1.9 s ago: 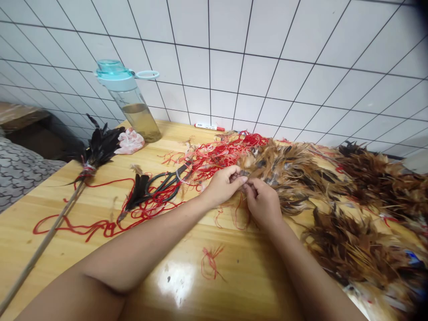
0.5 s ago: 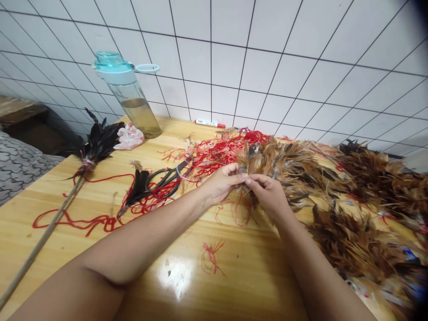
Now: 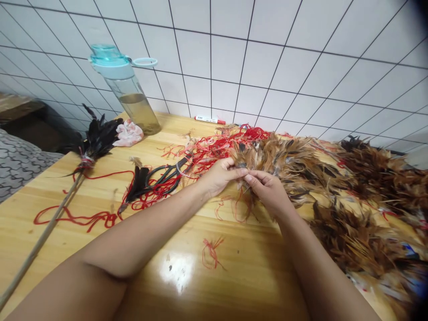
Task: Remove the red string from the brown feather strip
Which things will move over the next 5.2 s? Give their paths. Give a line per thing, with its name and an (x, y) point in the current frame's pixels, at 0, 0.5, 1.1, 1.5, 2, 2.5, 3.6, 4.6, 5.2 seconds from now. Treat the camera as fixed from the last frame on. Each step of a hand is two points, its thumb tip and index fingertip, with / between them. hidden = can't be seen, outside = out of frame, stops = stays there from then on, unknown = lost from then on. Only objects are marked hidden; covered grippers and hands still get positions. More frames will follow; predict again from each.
thin red string: (238, 204) (238, 205) (238, 204) (238, 205) (238, 205) (233, 206) (230, 193) (236, 206) (236, 208)
left hand: (252, 172)/(247, 167) (253, 173)/(252, 168) (246, 164)/(246, 165) (247, 164)/(246, 167) (251, 170)/(248, 172) (254, 181)/(250, 181) (241, 169)/(239, 171) (254, 168)/(245, 169) (249, 186)/(238, 183)
right hand: (245, 177)/(239, 177) (249, 173)/(246, 180) (246, 175)/(244, 178) (244, 175)/(242, 179) (245, 177)/(244, 178) (246, 186)/(240, 190) (263, 164)/(257, 170) (247, 175)/(244, 183) (265, 163)/(260, 171)

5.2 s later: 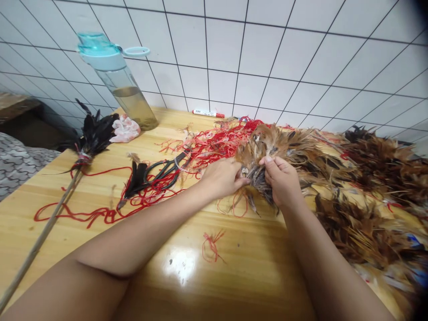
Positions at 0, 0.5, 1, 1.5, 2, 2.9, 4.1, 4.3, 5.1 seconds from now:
thin red string: (237, 202) (229, 196) (232, 196) (231, 196) (231, 197) (232, 197) (233, 193) (236, 196) (240, 202)
left hand: (249, 180)/(238, 177) (232, 166)/(230, 167) (240, 156)/(236, 156) (245, 164)/(244, 163) (245, 164)/(246, 167) (252, 167)/(244, 171) (227, 165)/(227, 170) (227, 164)/(226, 171) (253, 177)/(253, 178)
right hand: (265, 155)/(261, 164) (256, 161)/(252, 169) (255, 162)/(250, 170) (253, 166)/(246, 169) (248, 168)/(246, 175) (243, 170)/(239, 180) (250, 166)/(245, 172) (248, 168)/(243, 173) (262, 156)/(258, 164)

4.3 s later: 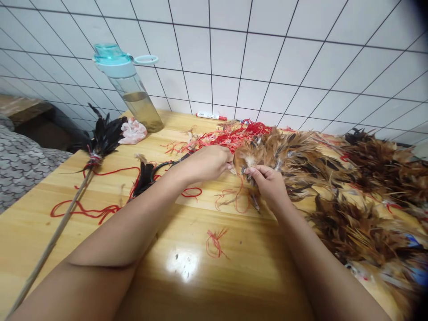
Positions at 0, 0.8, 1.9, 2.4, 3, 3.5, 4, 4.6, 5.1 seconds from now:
thin red string: (238, 195) (242, 201) (231, 200) (231, 198) (232, 202) (233, 197) stops
left hand: (230, 165)/(229, 171) (254, 178)/(255, 179) (247, 168)/(248, 170) (242, 160)/(242, 164) (244, 172)/(241, 172) (238, 169)/(238, 169) (236, 166)/(236, 168) (236, 158)/(233, 159) (251, 165)/(246, 164)
right hand: (250, 169)/(245, 174) (263, 158)/(260, 165) (248, 170)/(251, 180) (255, 163)/(252, 170) (262, 159)/(257, 168) (264, 159)/(259, 167) (261, 161)/(256, 168) (258, 163)/(254, 170) (248, 168)/(247, 176)

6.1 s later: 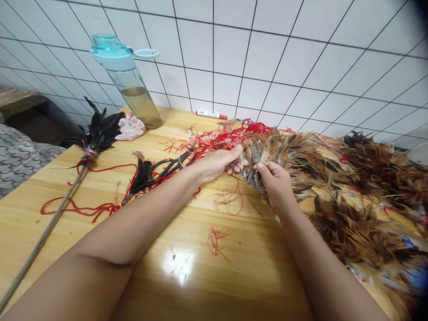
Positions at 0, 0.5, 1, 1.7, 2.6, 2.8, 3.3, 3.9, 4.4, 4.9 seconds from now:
left hand: (247, 150)/(246, 166) (254, 162)/(248, 164) (249, 167)/(246, 163) (253, 168)/(250, 174) (252, 157)/(245, 164) (253, 158)/(246, 165) (253, 165)/(247, 171) (251, 167)/(248, 168) (241, 175)/(241, 177) (243, 173)/(233, 172)
right hand: (257, 164)/(254, 168) (253, 167)/(250, 172) (246, 171)/(246, 177) (250, 173)/(251, 183) (245, 171)/(243, 173) (245, 170)/(242, 173) (248, 171)/(248, 177) (256, 165)/(256, 171) (264, 158)/(262, 166) (261, 159)/(259, 168)

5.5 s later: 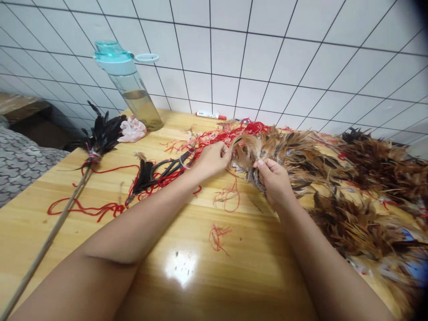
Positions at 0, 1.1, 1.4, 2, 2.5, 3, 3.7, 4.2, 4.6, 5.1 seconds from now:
left hand: (231, 155)/(228, 158) (253, 168)/(244, 164) (252, 169)/(246, 165) (249, 162)/(245, 161) (252, 179)/(246, 175) (243, 164)/(239, 165) (252, 167)/(245, 164) (249, 166)/(245, 168) (249, 169)/(245, 167) (254, 170)/(253, 163)
right hand: (255, 159)/(255, 167) (247, 167)/(249, 176) (245, 168)/(246, 174) (254, 163)/(254, 169) (261, 155)/(261, 163) unknown

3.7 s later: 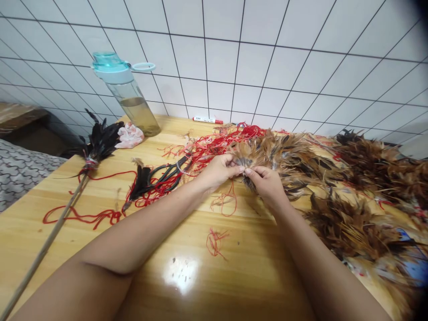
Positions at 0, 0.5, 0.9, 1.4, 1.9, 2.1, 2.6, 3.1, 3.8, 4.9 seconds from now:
left hand: (248, 170)/(241, 167) (245, 169)/(241, 172) (245, 172)/(241, 170) (250, 173)/(249, 166) (246, 170)/(245, 166) (245, 173)/(248, 166) (240, 171)/(241, 173) (226, 156)/(228, 153) (227, 156)/(227, 157) (237, 161)/(237, 159)
right hand: (245, 170)/(244, 177) (245, 171)/(246, 180) (246, 174)/(245, 181) (249, 174)/(249, 179) (245, 173)/(241, 177) (248, 174)/(244, 178) (259, 163)/(256, 169) (259, 161)/(257, 168) (254, 165)/(251, 171) (251, 166)/(251, 173)

